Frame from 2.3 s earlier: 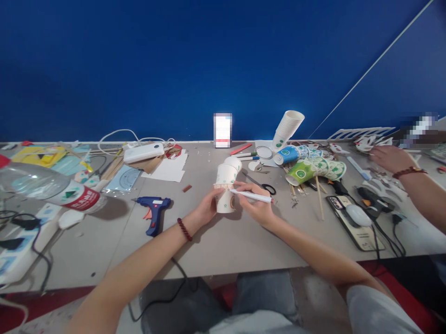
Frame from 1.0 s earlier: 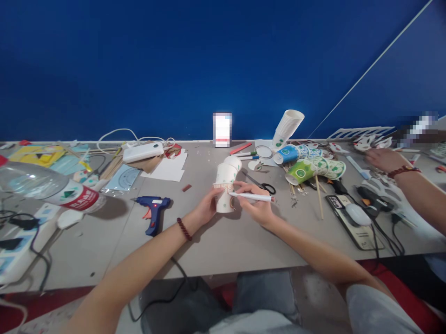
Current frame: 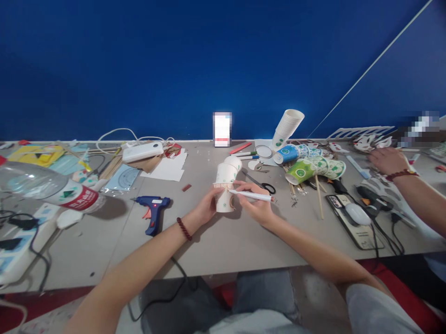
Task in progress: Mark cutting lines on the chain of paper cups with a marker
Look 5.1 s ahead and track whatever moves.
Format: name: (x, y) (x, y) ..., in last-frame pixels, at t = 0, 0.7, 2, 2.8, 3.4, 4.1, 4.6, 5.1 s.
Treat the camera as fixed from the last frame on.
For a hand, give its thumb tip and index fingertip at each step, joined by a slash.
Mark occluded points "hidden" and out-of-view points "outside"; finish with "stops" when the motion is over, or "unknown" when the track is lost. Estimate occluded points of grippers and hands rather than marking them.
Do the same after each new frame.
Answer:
white marker pen: (251, 195) (250, 196) (249, 198) (248, 201) (248, 197) (244, 203) (250, 197) (261, 191)
left hand: (225, 188)/(229, 185) (224, 187)/(228, 185) (223, 187)/(228, 184) (222, 186)/(229, 185) (222, 186)/(228, 183) (221, 185)/(228, 183) (215, 178)/(226, 182) (209, 177)/(225, 182)
right hand: (239, 194)/(237, 193) (236, 196)/(237, 197) (235, 200)/(236, 202) (234, 204)/(234, 207) (233, 200)/(235, 202) (231, 208)/(234, 210) (235, 198)/(234, 197) (250, 187)/(247, 182)

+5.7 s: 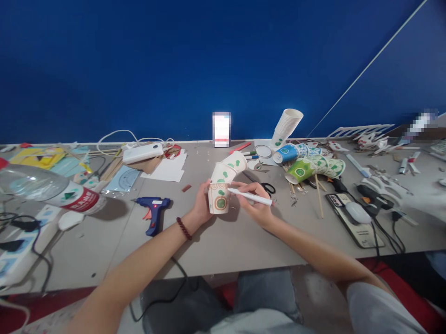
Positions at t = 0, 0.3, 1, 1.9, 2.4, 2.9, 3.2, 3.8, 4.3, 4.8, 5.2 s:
white marker pen: (250, 196) (249, 195) (249, 195) (248, 198) (248, 199) (247, 201) (244, 203) (242, 204) (242, 207) (244, 204) (242, 208)
right hand: (238, 196)/(241, 193) (237, 194)/(240, 192) (237, 194)/(240, 193) (235, 199)/(238, 198) (234, 200)/(239, 200) (234, 203)/(238, 201) (229, 207)/(234, 205) (230, 207)/(234, 205) (228, 210)/(232, 209) (230, 206)/(234, 205) (229, 210)/(233, 210)

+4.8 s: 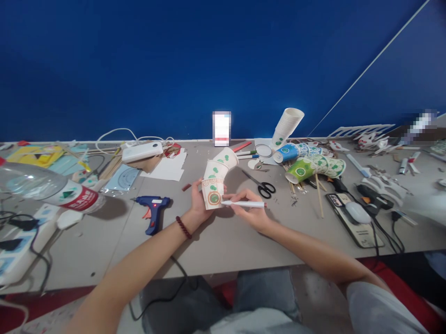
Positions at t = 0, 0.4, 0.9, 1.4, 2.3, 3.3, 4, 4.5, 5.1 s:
chain of white paper cups with green leaf print: (215, 173) (215, 174) (223, 178) stops
left hand: (204, 178)/(220, 180) (202, 178)/(219, 179) (213, 178)/(223, 182) (219, 181)/(227, 184) stops
right hand: (230, 205)/(234, 204) (229, 210)/(233, 210) (235, 199)/(238, 198) (233, 198)/(235, 197) (234, 199)/(235, 197) (234, 198)/(235, 197) (234, 202)/(236, 203) (235, 199)/(235, 198) (236, 198)/(236, 196)

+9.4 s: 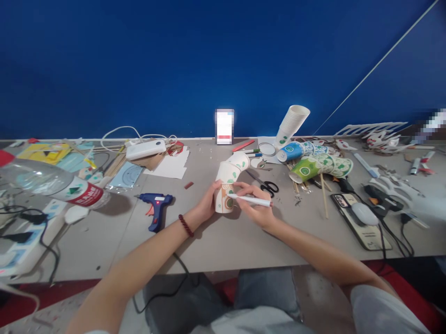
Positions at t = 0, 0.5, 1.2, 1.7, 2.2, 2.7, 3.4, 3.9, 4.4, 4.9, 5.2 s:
white marker pen: (251, 199) (251, 197) (251, 198) (251, 200) (250, 191) (251, 188) (250, 189) (251, 193) stops
right hand: (238, 197)/(238, 198) (238, 196)/(239, 194) (238, 195)/(240, 194) (238, 198)/(239, 199) (238, 191)/(239, 190) (240, 188)/(240, 187) (238, 189)/(239, 188) (238, 193)/(240, 195) (238, 190)/(240, 191) (238, 191)/(240, 193) (238, 193)/(240, 196)

